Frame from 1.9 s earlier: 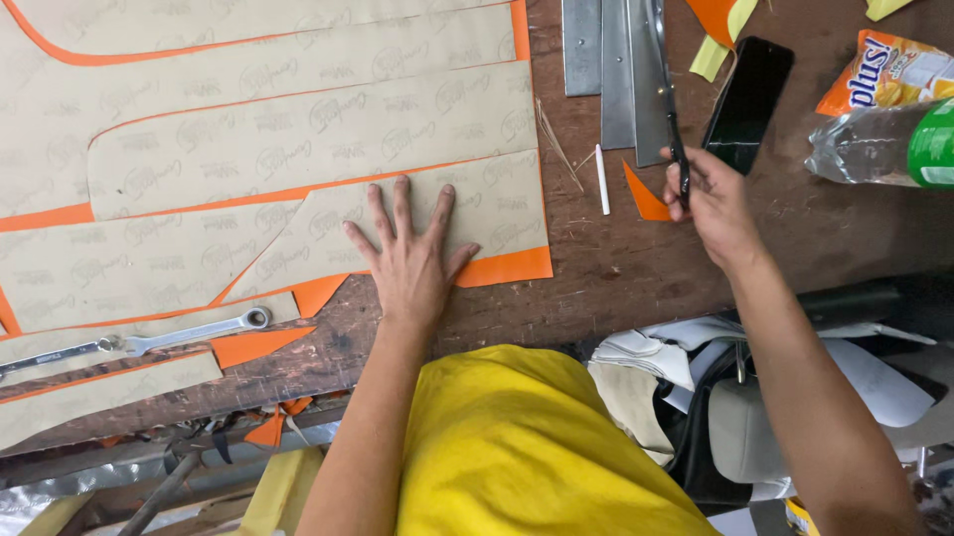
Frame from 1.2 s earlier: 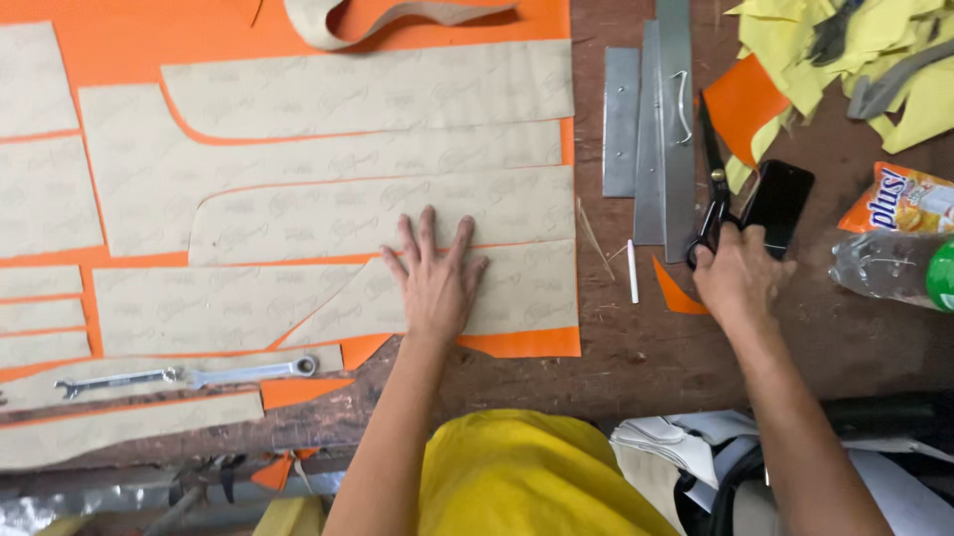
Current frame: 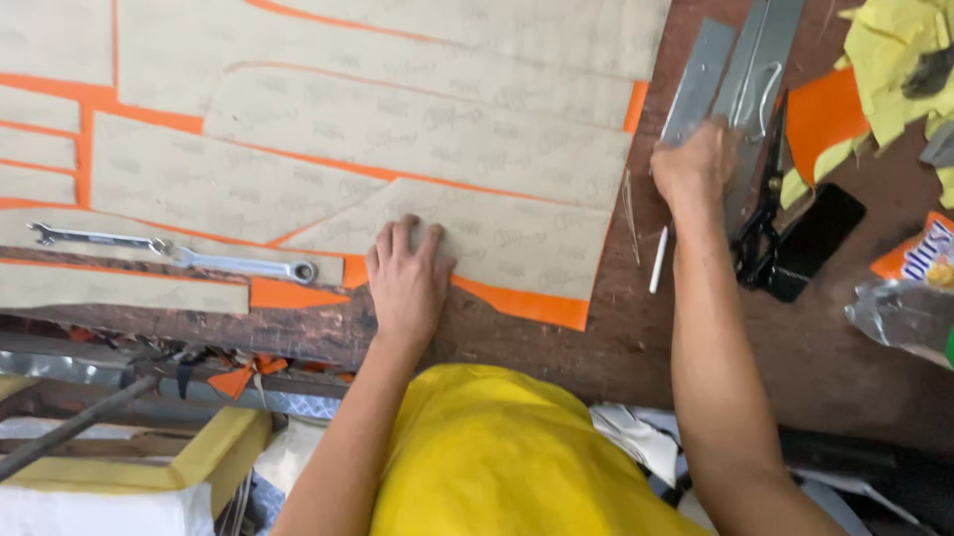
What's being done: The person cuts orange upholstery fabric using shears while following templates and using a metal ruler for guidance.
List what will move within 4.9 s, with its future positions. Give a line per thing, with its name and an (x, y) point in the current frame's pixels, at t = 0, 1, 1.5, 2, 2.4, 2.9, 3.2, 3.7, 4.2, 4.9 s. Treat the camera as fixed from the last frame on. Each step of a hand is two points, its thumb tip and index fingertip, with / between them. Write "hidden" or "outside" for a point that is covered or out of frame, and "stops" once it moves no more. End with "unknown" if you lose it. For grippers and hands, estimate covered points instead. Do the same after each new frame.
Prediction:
black tailor's shears: (769, 201) (769, 201) (769, 201) (769, 201) (769, 201) (759, 213) (754, 213) (685, 361) (674, 348) (662, 339)
short rectangular metal plate: (695, 86) (462, 238) (455, 236) (457, 252) stops
left hand: (448, 263)/(436, 228) (404, 260)/(380, 230) (310, 213)/(260, 177) (304, 191)/(237, 154) (389, 246)/(370, 217) (509, 287)/(467, 268) (510, 289)/(463, 268) (531, 301)/(450, 241) stops
right hand: (660, 146)/(707, 127) (504, 233)/(495, 220) (502, 223)/(496, 199) (536, 213)/(534, 185) (716, 262)/(760, 229) (736, 254)/(777, 235) (730, 255)/(759, 250) (772, 384)/(738, 372) (774, 345)/(735, 340) (759, 347)/(711, 330)

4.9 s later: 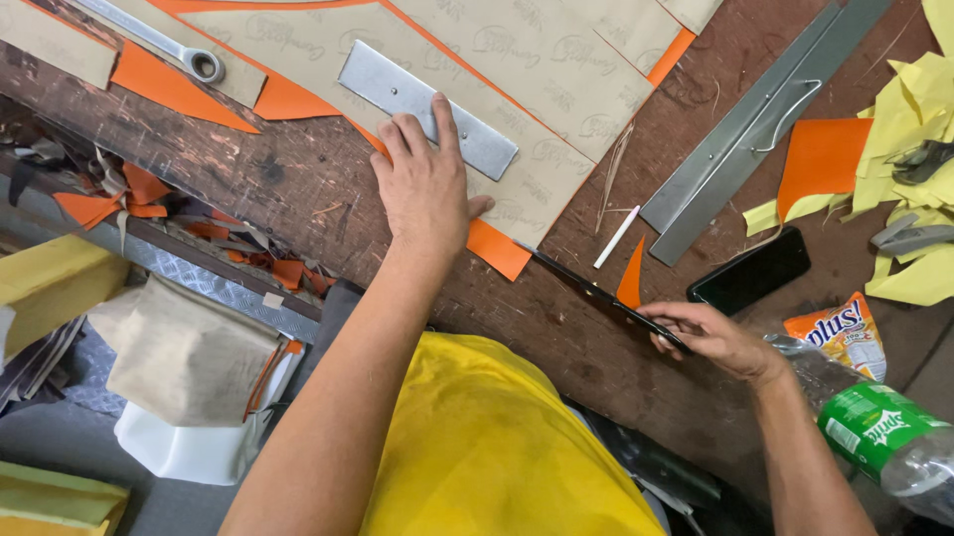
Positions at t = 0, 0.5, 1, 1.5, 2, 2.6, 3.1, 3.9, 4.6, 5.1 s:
black tailor's shears: (604, 296) (603, 295) (582, 286) (557, 261) (535, 246) (507, 223) (480, 208) (440, 150) (402, 113) (360, 83)
left hand: (484, 209)/(432, 95) (484, 208)/(430, 96) (460, 187)/(409, 95) (449, 181)/(396, 113) (451, 179)/(400, 116) (404, 140)/(370, 87) (370, 107)/(349, 67) (333, 71)/(334, 54) (297, 43)/(300, 36) (275, 10)/(279, 7)
right hand: (677, 344)/(640, 314) (664, 337)/(634, 315) (642, 324)/(616, 308) (631, 315)/(604, 293) (618, 301)/(593, 282) (595, 285)/(571, 268) (578, 289)/(553, 267) (557, 241)/(529, 223) (535, 211)/(513, 201) (525, 186)/(497, 172)

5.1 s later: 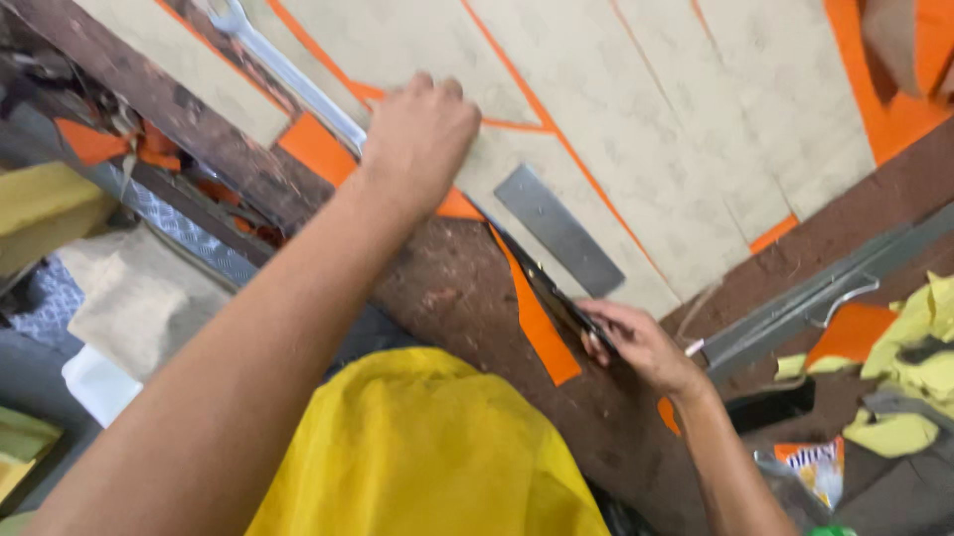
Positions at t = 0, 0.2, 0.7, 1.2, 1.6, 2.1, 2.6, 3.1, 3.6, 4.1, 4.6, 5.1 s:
black tailor's shears: (544, 281) (545, 285) (531, 258) (513, 243) (505, 239) (499, 231) (487, 219) (506, 250) (682, 386) (720, 400) (701, 368) (694, 363)
left hand: (447, 134)/(450, 130) (430, 131)/(436, 125) (407, 113)/(413, 77) (410, 86)/(425, 80) (402, 85)/(417, 74) (407, 87)/(422, 79) (417, 81)/(429, 76) (416, 68)/(423, 71) (568, 252)/(603, 213) (595, 300)/(622, 243) (598, 289)/(622, 240) (593, 292)/(620, 240)
right hand: (602, 329)/(578, 303) (601, 332)/(577, 309) (586, 307)/(562, 280) (573, 298)/(550, 273) (563, 298)/(541, 268) (556, 286)/(534, 262) (541, 269)/(516, 239) (565, 309)/(546, 284) (697, 468)/(682, 457) (771, 480)/(734, 448) (751, 441)/(713, 408) (751, 438)/(712, 402)

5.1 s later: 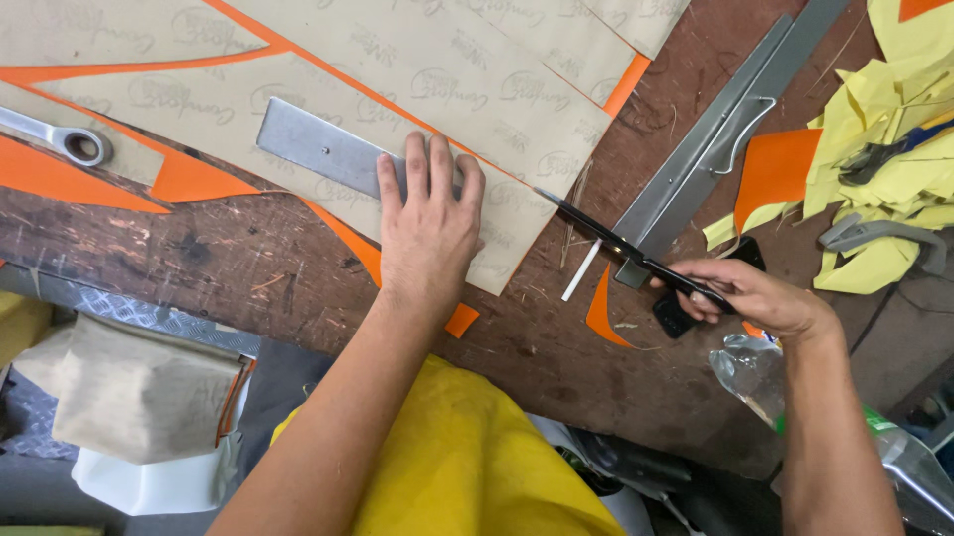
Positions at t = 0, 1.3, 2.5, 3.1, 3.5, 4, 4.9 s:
black tailor's shears: (626, 250) (628, 240) (608, 221) (595, 215) (581, 207) (567, 197) (525, 167)
left hand: (464, 221)/(458, 154) (472, 239)/(459, 148) (479, 245)/(452, 152) (426, 230)/(347, 118) (427, 233)/(349, 119) (428, 229)/(352, 119) (430, 222)/(353, 112)
right hand: (704, 305)/(659, 283) (703, 290)/(656, 272) (681, 275)/(644, 254) (657, 256)/(624, 238) (643, 249)/(612, 233) (623, 239)/(596, 220) (585, 215)/(560, 197)

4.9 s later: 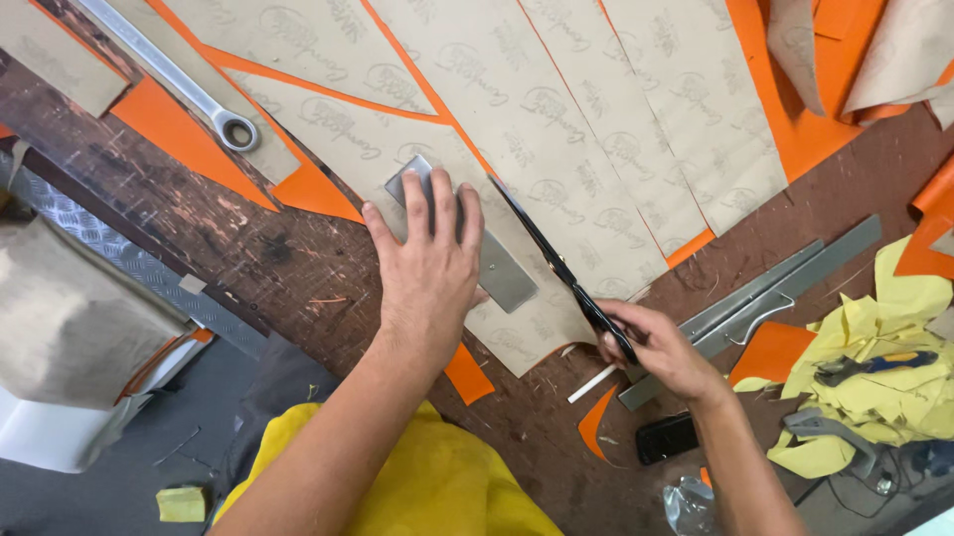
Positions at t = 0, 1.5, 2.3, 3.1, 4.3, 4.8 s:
black tailor's shears: (565, 274) (570, 238) (599, 161) (569, 187) (539, 171) (515, 164)
left hand: (478, 294)/(464, 184) (454, 260)/(427, 133) (453, 257)/(421, 137) (405, 218)/(328, 129) (419, 218)/(323, 123) (418, 217)/(325, 124)
right hand: (603, 338)/(582, 309) (620, 294)/(590, 280) (693, 192)/(659, 175) (655, 230)/(620, 203) (628, 212)/(601, 198) (603, 205)/(575, 188)

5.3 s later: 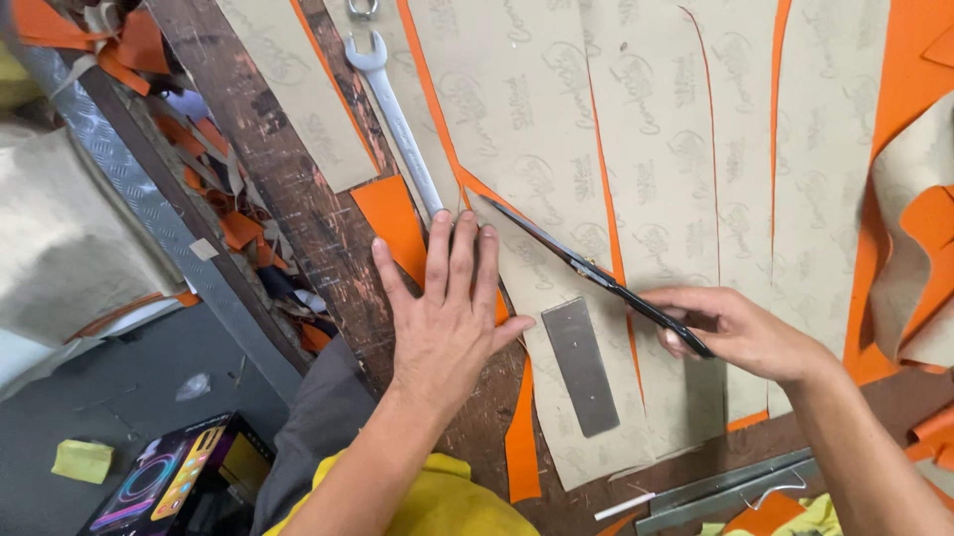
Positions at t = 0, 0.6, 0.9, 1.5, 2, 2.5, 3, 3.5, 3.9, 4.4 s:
black tailor's shears: (596, 275) (582, 257) (583, 254) (704, 315) (688, 342) (688, 367) stops
long orange fabric offcut strip: (520, 439) (520, 439) (520, 439) (520, 439) (520, 439) (520, 439) (512, 407) (504, 378) (564, 413) (564, 413)
left hand: (530, 320)/(480, 225) (528, 321)/(480, 225) (526, 318)/(481, 220) (480, 339)/(485, 296) (375, 371)/(407, 336) (373, 164)/(386, 138) (527, 246)/(570, 216) (439, 201)/(473, 177) (533, 322)/(580, 280) (536, 322)/(586, 264)
right hand: (668, 330)/(633, 302) (652, 320)/(621, 288) (656, 314)/(619, 287) (697, 386)/(673, 357) (653, 383)/(681, 366) (481, 244)/(501, 218) (537, 211)/(552, 211) (500, 382)/(523, 358) (612, 436)/(613, 427) (585, 399)/(627, 412)

